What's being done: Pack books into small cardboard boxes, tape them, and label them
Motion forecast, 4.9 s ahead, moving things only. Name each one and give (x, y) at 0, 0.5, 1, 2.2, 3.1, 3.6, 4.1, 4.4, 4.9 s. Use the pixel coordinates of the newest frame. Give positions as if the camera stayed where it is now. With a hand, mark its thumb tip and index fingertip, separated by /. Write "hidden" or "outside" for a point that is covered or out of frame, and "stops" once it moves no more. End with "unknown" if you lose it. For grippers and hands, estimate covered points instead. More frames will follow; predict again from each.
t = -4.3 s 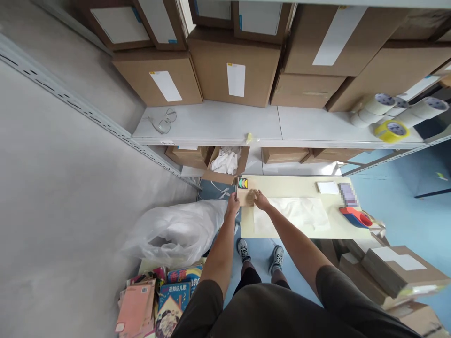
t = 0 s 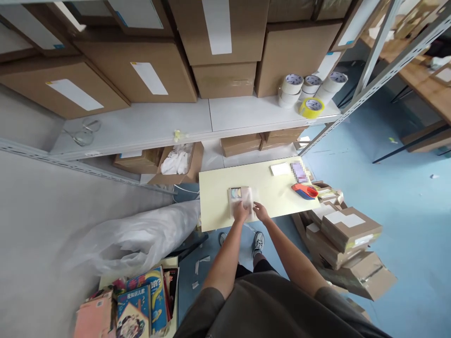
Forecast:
small tan book with colorful cover design: (238, 200) (230, 198) (207, 183) (214, 187) stops
translucent white wrapping sheet: (242, 202) (231, 201) (208, 186) (215, 190) stops
left hand: (246, 208)/(242, 202) (224, 211)/(222, 204) (205, 198)/(205, 194) (155, 326)/(140, 321) unknown
right hand: (253, 209)/(251, 203) (236, 205)/(235, 202) (215, 191)/(216, 188) (185, 263)/(175, 251) outside outside outside outside (206, 307)/(193, 284)

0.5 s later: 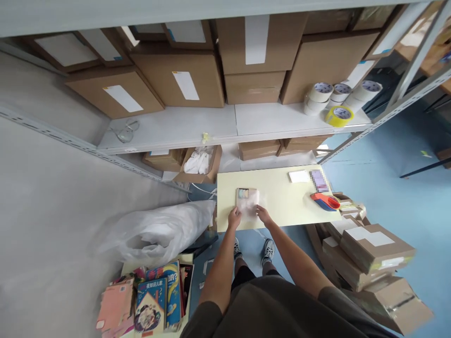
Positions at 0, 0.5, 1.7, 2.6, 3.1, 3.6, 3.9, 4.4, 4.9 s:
small tan book with colorful cover design: (246, 200) (225, 184) (231, 188) stops
translucent white wrapping sheet: (247, 204) (225, 186) (232, 191) stops
small cardboard box with white labels: hidden hidden outside outside outside outside outside outside (233, 303)
left hand: (240, 212)/(238, 206) (221, 198)/(222, 194) (176, 316)/(162, 309) unknown
right hand: (252, 208)/(251, 204) (232, 192)/(232, 189) (204, 259)/(195, 246) outside outside outside outside (227, 306)/(214, 280) (277, 249)/(266, 228)

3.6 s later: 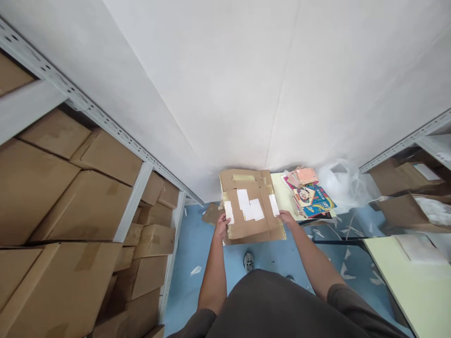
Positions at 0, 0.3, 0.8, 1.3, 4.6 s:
small cardboard box with white labels: (251, 207) (279, 203) (422, 231) outside outside
left hand: (232, 216)/(230, 213) (248, 209)/(246, 202) (328, 213)/(324, 198) (388, 235)/(384, 220) outside
right hand: (275, 214)/(277, 215) (307, 215)/(305, 212) (426, 263)/(418, 245) outside outside

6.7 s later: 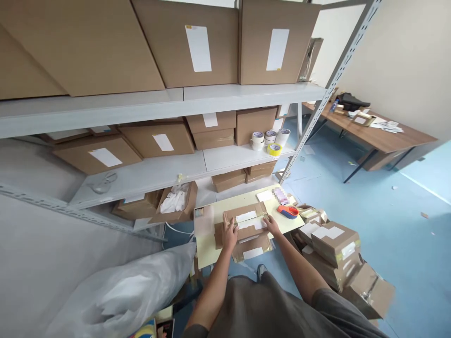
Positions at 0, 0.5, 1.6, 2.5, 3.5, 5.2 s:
orange and blue tape dispenser: (288, 211) (288, 211) (287, 211) (255, 214) (254, 214) (249, 211)
left hand: (237, 228)/(234, 218) (235, 222)/(233, 216) (236, 218)/(231, 215) (238, 219)/(234, 215) (234, 211)/(233, 211) (225, 221)/(223, 221)
right hand: (263, 217)/(263, 215) (261, 217)/(264, 211) (285, 214)/(285, 212) (259, 220)/(261, 219) (259, 219)/(257, 215) (249, 215)/(255, 210)

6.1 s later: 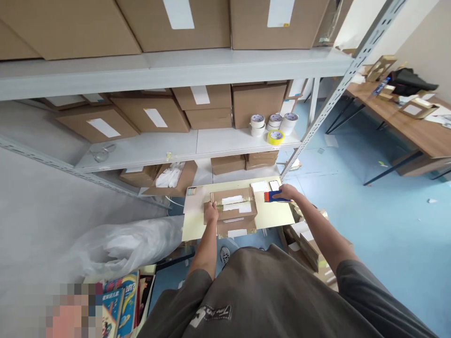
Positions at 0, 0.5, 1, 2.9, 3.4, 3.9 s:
small cardboard box with white labels: (234, 208) (235, 209) (234, 210) (234, 202) (235, 193) (236, 199)
orange and blue tape dispenser: (274, 196) (274, 197) (267, 205) (279, 211) stops
left hand: (214, 202)/(212, 204) (216, 202)/(213, 204) (215, 202)/(213, 204) (220, 209)/(216, 202) stops
right hand: (271, 197)/(279, 196) (272, 198)/(278, 195) (266, 205)/(270, 206) unknown

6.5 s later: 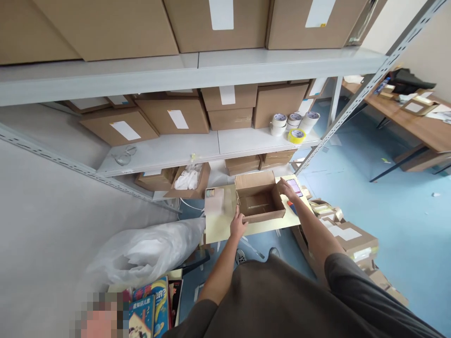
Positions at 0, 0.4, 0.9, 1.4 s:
left hand: (247, 223)/(246, 219) (249, 221)/(247, 219) (251, 219)/(250, 217) (255, 222)/(245, 204)
right hand: (280, 185)/(280, 179) (281, 191)/(286, 183) (273, 191)/(269, 183) (270, 190)/(269, 180)

